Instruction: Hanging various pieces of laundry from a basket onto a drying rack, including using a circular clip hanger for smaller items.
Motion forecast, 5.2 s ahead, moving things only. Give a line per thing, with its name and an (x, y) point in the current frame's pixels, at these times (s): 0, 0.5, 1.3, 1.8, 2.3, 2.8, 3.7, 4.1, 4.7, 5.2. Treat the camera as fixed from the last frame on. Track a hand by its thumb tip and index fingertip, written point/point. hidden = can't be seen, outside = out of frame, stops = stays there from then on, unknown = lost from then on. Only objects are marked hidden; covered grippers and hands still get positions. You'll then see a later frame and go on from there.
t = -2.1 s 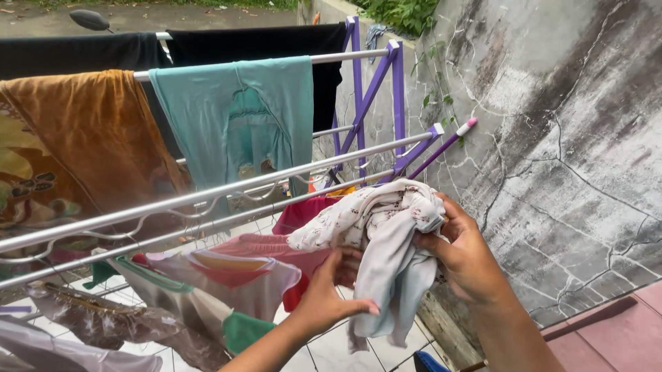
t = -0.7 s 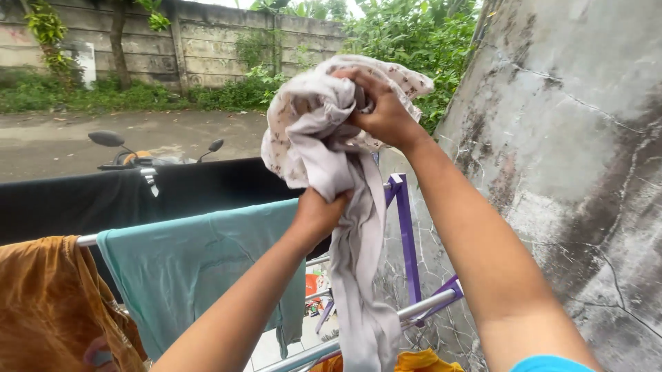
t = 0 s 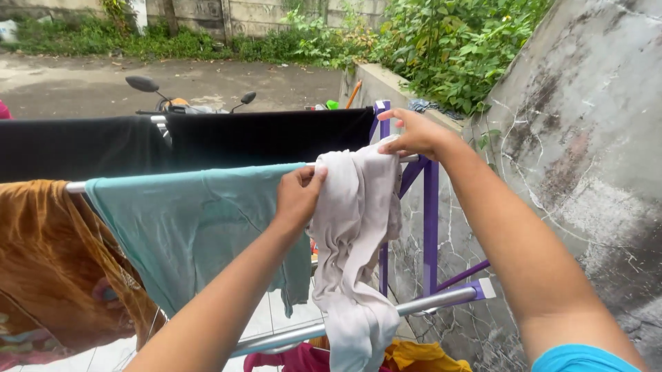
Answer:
pale floral baby garment: (354, 232) (365, 236) (367, 245) (367, 245) (375, 217) (372, 220) (361, 222) (355, 227) (358, 227) (351, 226)
teal garment: (197, 232) (197, 232) (200, 240) (184, 242) stops
left hand: (327, 169)/(324, 172) (267, 200)/(268, 194) (78, 189)/(87, 184) (297, 288)/(343, 287) (314, 210)/(328, 206) (319, 215)/(304, 195) (294, 179)/(281, 183) (308, 198)/(294, 192) (310, 230)/(302, 223) (364, 329)/(364, 313)
right hand: (378, 153)/(381, 118) (362, 148)/(360, 140) (302, 174)/(301, 167) (418, 286)/(377, 276) (414, 225)/(404, 222) (414, 193)/(417, 190) (420, 153)/(419, 147) (411, 173)/(410, 168) (417, 189)/(416, 178) (460, 363)/(464, 349)

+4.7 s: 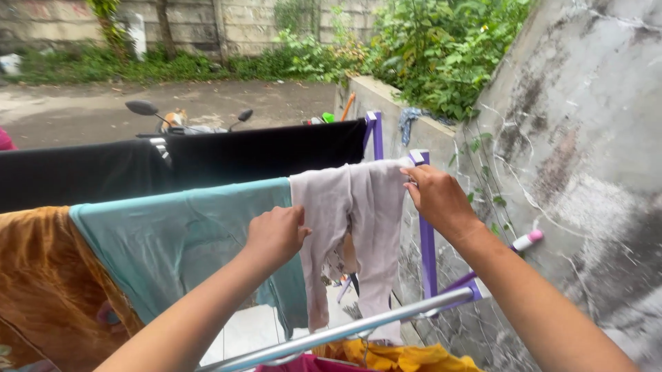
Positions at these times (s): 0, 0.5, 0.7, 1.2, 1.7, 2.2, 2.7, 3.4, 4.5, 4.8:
pale floral baby garment: (352, 227) (364, 201) stops
left hand: (306, 233)/(298, 227) (360, 324)/(360, 308) outside outside unknown
right hand: (407, 187)/(405, 177) (454, 350)/(457, 337) outside unknown

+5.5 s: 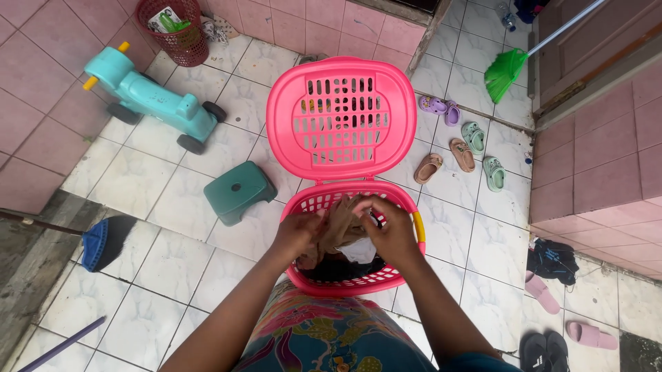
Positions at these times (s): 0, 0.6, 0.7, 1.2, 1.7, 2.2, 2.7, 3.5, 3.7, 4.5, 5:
brown trousers with white pockets: (336, 229) (317, 245) (311, 242) (236, 245) (118, 231) outside outside outside outside outside outside
left hand: (327, 213)/(325, 218) (309, 219)/(318, 219) (291, 213)/(303, 206) (160, 229)/(173, 212) outside outside outside outside outside outside outside
right hand: (358, 215)/(352, 211) (361, 236)/(360, 196) (350, 250)/(342, 197) (260, 262)/(257, 230) (143, 205)/(132, 190) outside outside outside outside outside outside

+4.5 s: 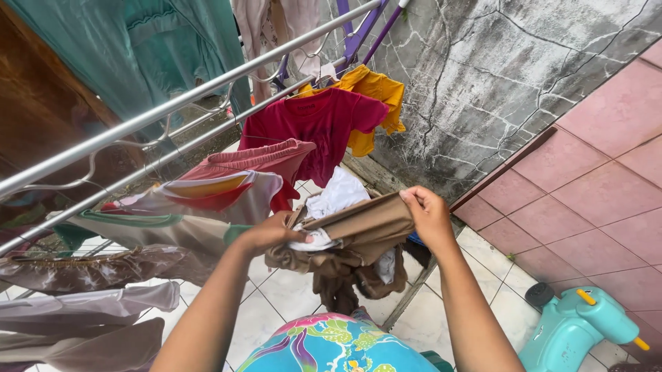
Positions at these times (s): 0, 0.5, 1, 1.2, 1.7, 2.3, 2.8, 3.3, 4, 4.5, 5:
brown trousers with white pockets: (346, 238) (348, 228) (330, 233) (318, 231) (344, 260) (344, 232) (328, 226) (310, 233) (301, 259) (255, 243) (213, 263)
left hand: (315, 242)/(313, 228) (309, 209)/(314, 198) (303, 207)/(310, 198) (277, 202)/(281, 200) (336, 233)/(325, 224) (362, 229)/(351, 218) (326, 201)/(317, 206) (306, 201)/(301, 208) (206, 248)/(220, 234) (137, 298)/(125, 282) (230, 270)/(209, 242)
right hand: (403, 194)/(396, 198) (412, 212)/(415, 209) (340, 234)/(334, 228) (363, 228)/(359, 223) (357, 264)/(354, 263) (380, 242)/(379, 235) (350, 250)/(347, 244) (327, 262)/(326, 252) (388, 270)/(383, 263) (340, 204)/(333, 175) (221, 281)/(196, 243)

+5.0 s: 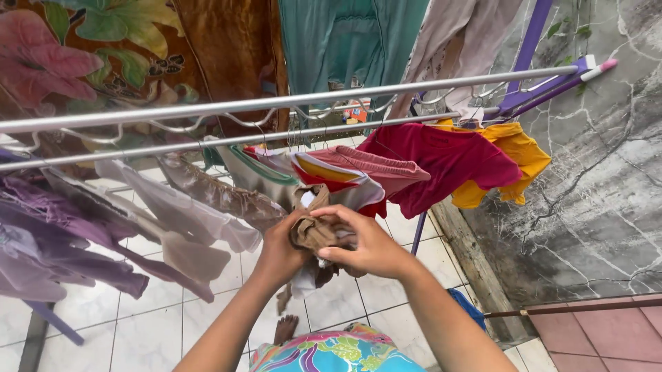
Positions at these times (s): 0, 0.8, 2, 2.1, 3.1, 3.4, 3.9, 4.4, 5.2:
brown trousers with white pockets: (316, 236) (274, 231) (304, 228) (313, 230) (395, 246) (421, 245) (409, 285) (451, 272) (429, 298)
thin wire hanger: hidden (329, 154) (380, 171) (389, 177) (383, 286) (391, 263) (423, 244) (476, 216) (480, 278)
left hand: (321, 249)/(318, 217) (272, 245)/(272, 217) (305, 239)/(304, 217) (315, 242)/(314, 220) (401, 223)/(383, 209) (423, 227)/(396, 187) (376, 289)/(370, 273) (417, 280)/(419, 283) (398, 261)/(387, 239)
right hand: (319, 255)/(312, 212) (317, 152)/(312, 151) (385, 190)/(377, 182) (398, 198)/(390, 189) (418, 293)/(411, 305) (439, 274)/(427, 281) (445, 252)/(434, 251) (510, 232)/(499, 226) (505, 287)/(495, 283)

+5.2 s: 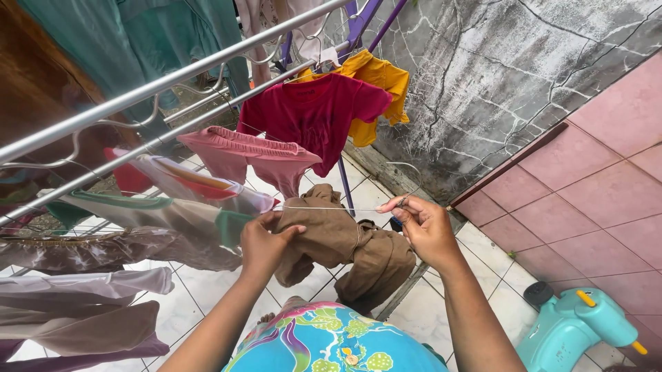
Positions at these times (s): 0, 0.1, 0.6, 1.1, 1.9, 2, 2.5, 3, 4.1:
brown trousers with white pockets: (341, 248) (343, 249) (356, 242) (348, 244) (364, 218) (353, 222) (376, 227) (410, 195) (319, 146)
thin wire hanger: (372, 210) (378, 206) (372, 212) (379, 199) (363, 179) (356, 183) (410, 170) (442, 129) (301, 87)
left hand: (304, 228)/(288, 213) (311, 230)/(291, 207) (309, 236)/(303, 235) (321, 224)/(310, 228) (286, 191)/(272, 200) (296, 195)/(285, 201) (346, 183)/(330, 182) (338, 197)/(330, 180) (301, 200)/(297, 175)
right hand: (394, 208)/(385, 208) (400, 205)/(391, 206) (382, 201)/(372, 205) (397, 192)/(393, 185) (464, 187)/(463, 191) (460, 204)/(476, 178) (431, 168)/(424, 167) (466, 125)/(463, 121) (318, 83)/(315, 82)

